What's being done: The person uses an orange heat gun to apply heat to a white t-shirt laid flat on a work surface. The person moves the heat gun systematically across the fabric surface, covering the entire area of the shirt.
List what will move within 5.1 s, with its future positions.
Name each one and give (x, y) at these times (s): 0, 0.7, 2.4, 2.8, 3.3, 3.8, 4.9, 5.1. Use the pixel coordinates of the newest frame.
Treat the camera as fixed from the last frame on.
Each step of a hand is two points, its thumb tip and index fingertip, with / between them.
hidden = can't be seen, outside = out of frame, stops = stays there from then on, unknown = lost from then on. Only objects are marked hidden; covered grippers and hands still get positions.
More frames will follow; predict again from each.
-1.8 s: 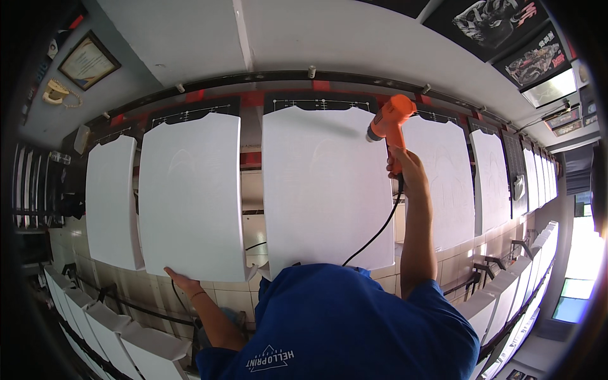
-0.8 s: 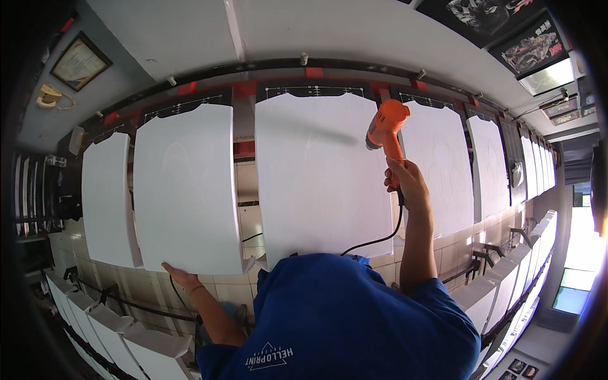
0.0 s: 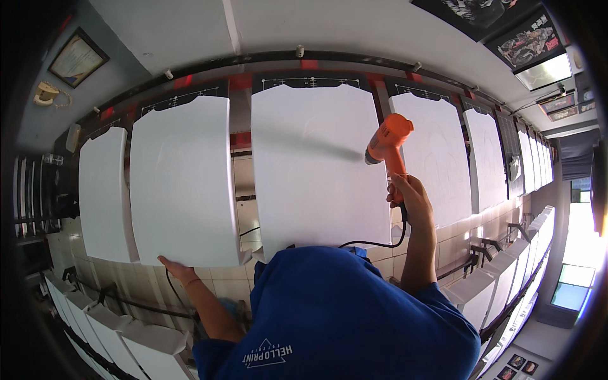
orange heat gun with black cord: (390, 142) (329, 146) (290, 178) (387, 173) (300, 187) (398, 184) (403, 192) (387, 192)
left hand: (159, 257)/(166, 247) (158, 256)/(165, 248) (158, 255)/(173, 257) stops
right hand: (394, 174)/(390, 182) (348, 184)/(343, 190) (310, 215)/(308, 220) (394, 207)/(388, 210) (320, 226)/(314, 228) (402, 217)/(395, 221) (409, 225)/(402, 231) (394, 229)/(387, 234)

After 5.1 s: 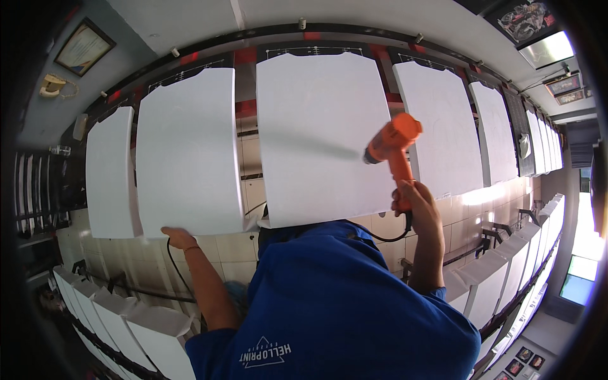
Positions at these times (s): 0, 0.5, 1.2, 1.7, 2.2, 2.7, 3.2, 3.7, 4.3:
orange heat gun with black cord: (394, 142) (318, 153) (399, 157) (405, 169) (365, 162) (358, 161) (348, 165) (319, 164) (303, 158)
left hand: (162, 227)/(178, 230) (163, 225)/(179, 228) (164, 226)/(176, 230) (151, 223)/(158, 231) (146, 222)/(140, 228) stops
right hand: (404, 180)/(397, 188) (342, 194)/(336, 201) (408, 195)/(400, 199) (406, 208)/(399, 214) (386, 200)/(380, 207) (371, 204)/(368, 211) (357, 214)/(354, 219) (337, 210)/(336, 215) (322, 209)/(322, 212)

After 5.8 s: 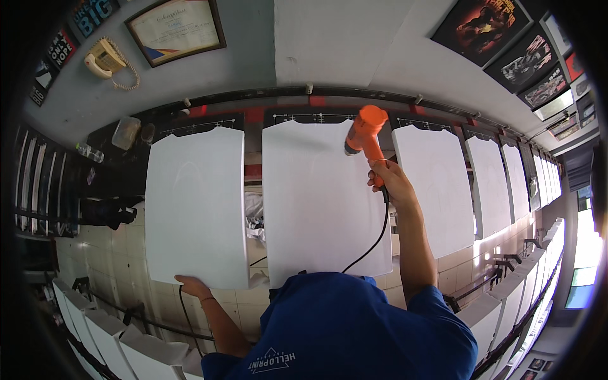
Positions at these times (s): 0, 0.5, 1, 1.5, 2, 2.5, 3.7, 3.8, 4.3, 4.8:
orange heat gun with black cord: (366, 133) (323, 129) (309, 135) (297, 144) (288, 132) (284, 167) (339, 136) (343, 137) (367, 135) (387, 133)
right hand: (374, 160)/(370, 165) (339, 157)/(336, 161) (331, 161)/(331, 167) (320, 174)/(324, 178) (305, 160)/(308, 165) (313, 199)/(315, 202) (356, 167)/(356, 172) (360, 168)/(358, 173) (373, 168)/(374, 174) (390, 159)/(386, 164)

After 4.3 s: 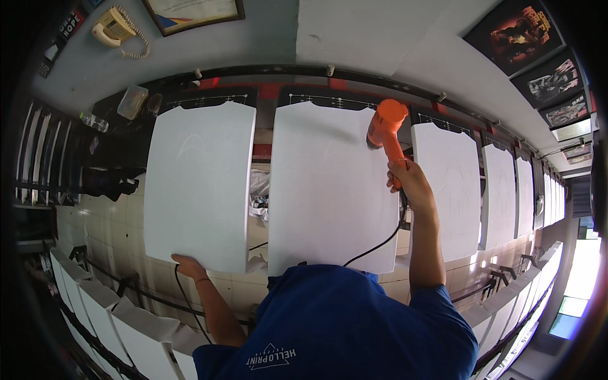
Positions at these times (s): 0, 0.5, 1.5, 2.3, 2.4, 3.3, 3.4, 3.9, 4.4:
orange heat gun with black cord: (388, 127) (409, 129) (394, 156) (371, 173) (350, 173) (358, 181) (321, 183) (407, 195) (306, 198)
left hand: (172, 254)/(190, 256) (172, 254)/(189, 258) (172, 254)/(189, 257) (166, 249)/(172, 254) (163, 247)/(165, 254) (148, 239)/(154, 242) (149, 239)/(154, 243) (149, 242)/(145, 247) (150, 240)/(152, 246)
right hand: (391, 163)/(390, 170) (409, 157)/(404, 160) (401, 191)/(397, 198) (381, 211)/(375, 213) (357, 215)/(353, 217) (362, 223)/(358, 222) (334, 225)/(331, 227) (405, 229)/(401, 230) (325, 239)/(322, 241)

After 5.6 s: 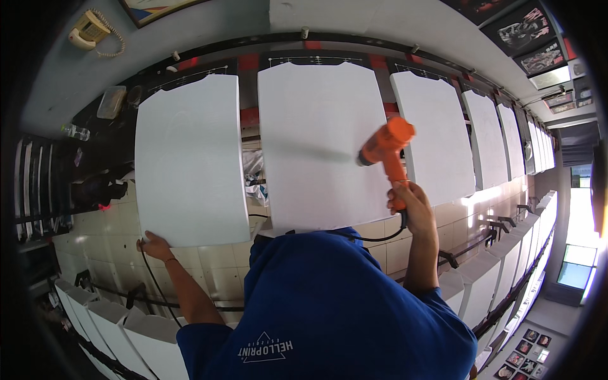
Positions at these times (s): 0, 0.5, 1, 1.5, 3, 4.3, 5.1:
orange heat gun with black cord: (388, 146) (323, 153) (403, 155) (316, 167) (408, 170) (400, 177) (325, 167)
left hand: (146, 231)/(139, 241) (153, 231)/(145, 246) (162, 234)/(168, 247) (162, 232)/(172, 241) stops
right hand: (397, 183)/(391, 182) (344, 195)/(338, 197) (411, 190)/(404, 194) (339, 209)/(333, 210) (417, 206)/(410, 208) (411, 215)/(405, 219) (349, 210)/(343, 211)

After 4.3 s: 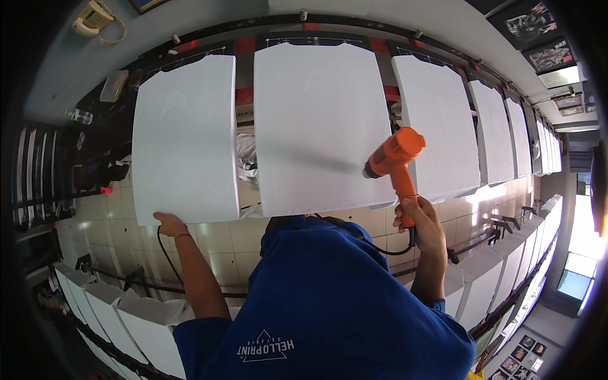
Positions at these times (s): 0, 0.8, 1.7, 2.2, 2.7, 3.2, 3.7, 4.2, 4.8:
orange heat gun with black cord: (395, 157) (312, 140) (373, 117) (140, 110) (117, 89) (120, 90) (122, 93) (135, 76) (142, 82)
left hand: (155, 211)/(169, 218) (154, 211)/(169, 218) (144, 234)/(155, 230) (90, 248)/(97, 241) (124, 228)/(132, 227) (171, 242)/(178, 243) (166, 229)/(175, 233) stops
right hand: (406, 198)/(400, 203) (335, 186)/(331, 188) (371, 162)/(368, 156) (146, 145)/(162, 146) (122, 105)/(131, 108) (124, 109)/(133, 111) (126, 115)/(136, 117) (137, 100)/(145, 102) (147, 98)/(155, 102)

